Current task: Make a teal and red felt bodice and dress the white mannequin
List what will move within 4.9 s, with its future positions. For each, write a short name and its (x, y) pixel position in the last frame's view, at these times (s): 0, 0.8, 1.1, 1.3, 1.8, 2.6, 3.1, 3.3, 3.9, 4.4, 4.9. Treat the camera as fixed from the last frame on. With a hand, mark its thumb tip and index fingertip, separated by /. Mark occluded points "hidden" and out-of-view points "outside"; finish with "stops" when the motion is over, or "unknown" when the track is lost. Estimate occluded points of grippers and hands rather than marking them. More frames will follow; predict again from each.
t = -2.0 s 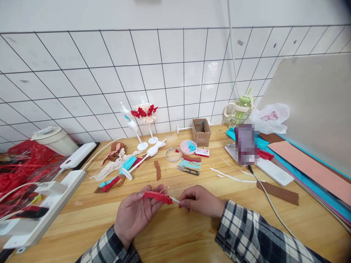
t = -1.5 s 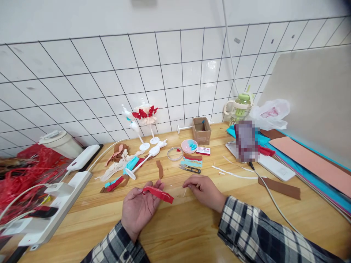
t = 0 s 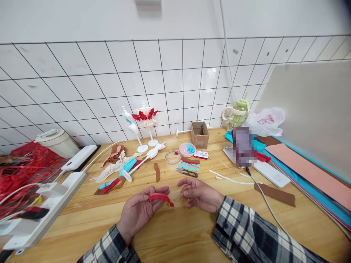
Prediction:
red felt strip: (161, 197) (166, 200) (173, 199) (173, 200) (176, 200) (177, 198) (177, 199) (177, 200) (162, 206) (169, 192) (175, 189)
light teal felt strip: (189, 167) (189, 167) (189, 167) (189, 167) (189, 167) (189, 167) (186, 169) (187, 169) (162, 212) (163, 202) (157, 179)
left hand: (150, 198)/(151, 196) (154, 201)/(155, 203) (158, 206)/(158, 206) (158, 206)/(158, 201) (159, 213)/(167, 210) (166, 221)/(173, 219) (163, 209)/(168, 209) (165, 212)/(168, 210) (166, 214)/(174, 194) (163, 201)/(165, 203) (150, 187)/(150, 187)
right hand: (185, 195)/(181, 185) (181, 194)/(180, 187) (185, 193)/(184, 184) (186, 193)/(185, 186) (191, 189)/(185, 186) (198, 186)/(192, 183) (192, 166)/(195, 166) (195, 167)/(197, 169) (169, 209)/(170, 210) (176, 204)/(175, 201) (180, 185)/(177, 178)

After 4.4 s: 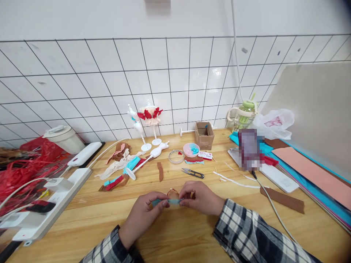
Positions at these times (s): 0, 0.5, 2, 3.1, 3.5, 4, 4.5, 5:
red felt strip: (173, 191) (179, 188) (177, 198) (179, 197) (178, 197) stops
light teal felt strip: (167, 202) (161, 178) (177, 192) (180, 190) (179, 193) stops
left hand: (167, 200)/(169, 202) (154, 186)/(154, 185) (170, 191)/(168, 195) (169, 189)/(167, 191) (169, 189)/(166, 192) (167, 189)/(165, 192) (167, 189)/(164, 192) (167, 191)/(167, 184)
right hand: (180, 204)/(178, 201) (184, 185)/(181, 178) (185, 195)/(178, 193) (190, 191)/(194, 195) stops

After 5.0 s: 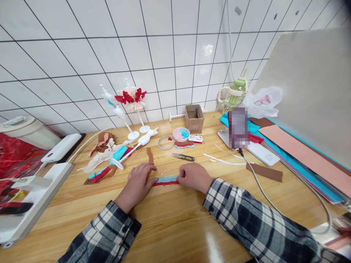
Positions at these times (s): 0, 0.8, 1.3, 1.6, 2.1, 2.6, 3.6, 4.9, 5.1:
red felt strip: (166, 183) (168, 182) (167, 184) (168, 183) (177, 186) (178, 180) (164, 190) (160, 193) (160, 194)
light teal felt strip: (167, 179) (169, 178) (168, 180) (167, 179) (176, 181) (172, 179) (163, 185) (163, 180) (164, 178)
left hand: (156, 178)/(156, 171) (155, 178)/(161, 175) (151, 180)/(166, 178) (149, 175)/(161, 170) (175, 188)/(179, 182) (174, 185)/(172, 179) (166, 178)/(168, 168) (171, 183)/(171, 183) (170, 181)/(167, 187)
right hand: (180, 178)/(183, 179) (186, 174)/(186, 173) (180, 179)/(179, 179) (182, 172)/(179, 171) unknown

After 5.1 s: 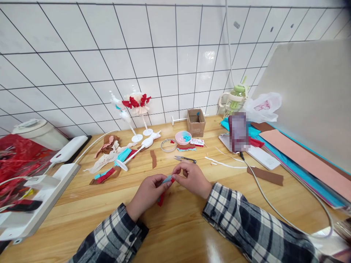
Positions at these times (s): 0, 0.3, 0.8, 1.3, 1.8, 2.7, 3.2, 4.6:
red felt strip: (163, 195) (163, 197) (162, 198) hidden hidden hidden hidden (168, 182)
left hand: (174, 182)/(170, 188) (175, 180)/(173, 186) (174, 180)/(174, 186) (170, 180)/(171, 183) (172, 180)/(173, 183) (170, 178)/(171, 181) (169, 178)/(171, 180) (160, 175)/(161, 167)

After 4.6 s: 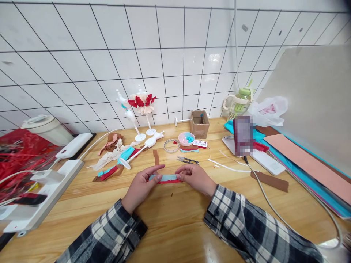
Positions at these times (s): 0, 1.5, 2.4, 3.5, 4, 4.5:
thin white tape strip: (223, 153) hidden (211, 148) (212, 151) (202, 121) (202, 124)
left hand: (162, 175)/(164, 167) (160, 179)/(164, 178) stops
right hand: (176, 177)/(177, 175) (207, 147)/(208, 147) (216, 149)/(214, 148) (214, 150)/(212, 148) (208, 119)/(207, 120) (214, 127)/(214, 129)

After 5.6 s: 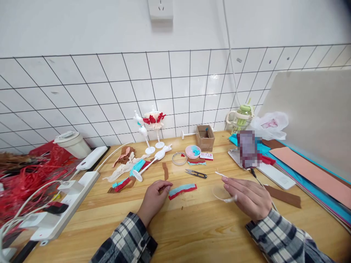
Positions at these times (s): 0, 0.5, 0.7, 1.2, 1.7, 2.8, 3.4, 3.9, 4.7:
red felt strip: (183, 191) (182, 191) (183, 190) (182, 191) (182, 191) (185, 187) (185, 187) (185, 187) (171, 191)
light teal felt strip: (182, 188) (182, 187) (182, 187) (181, 188) (182, 188) (183, 185) (183, 185) (183, 185) (172, 189)
thin white tape strip: (222, 199) (216, 220) (218, 224) (216, 220) (215, 224) (187, 203) (186, 201) (184, 202) (174, 197)
left hand: (169, 186)/(172, 186) (169, 187)/(172, 187) (169, 187)/(172, 187) (169, 186)/(171, 186) (170, 186)/(172, 185) (182, 209)/(180, 217) (182, 206)/(179, 213) (170, 198)/(173, 195) (167, 207)/(175, 199)
right hand: (233, 194)/(223, 192) (217, 220)/(207, 196) (217, 215)/(212, 209) (212, 200)/(201, 198) (218, 207)/(218, 212) (201, 204)/(197, 210) (185, 212)/(181, 196) (183, 201)/(184, 202) (176, 193)/(180, 196)

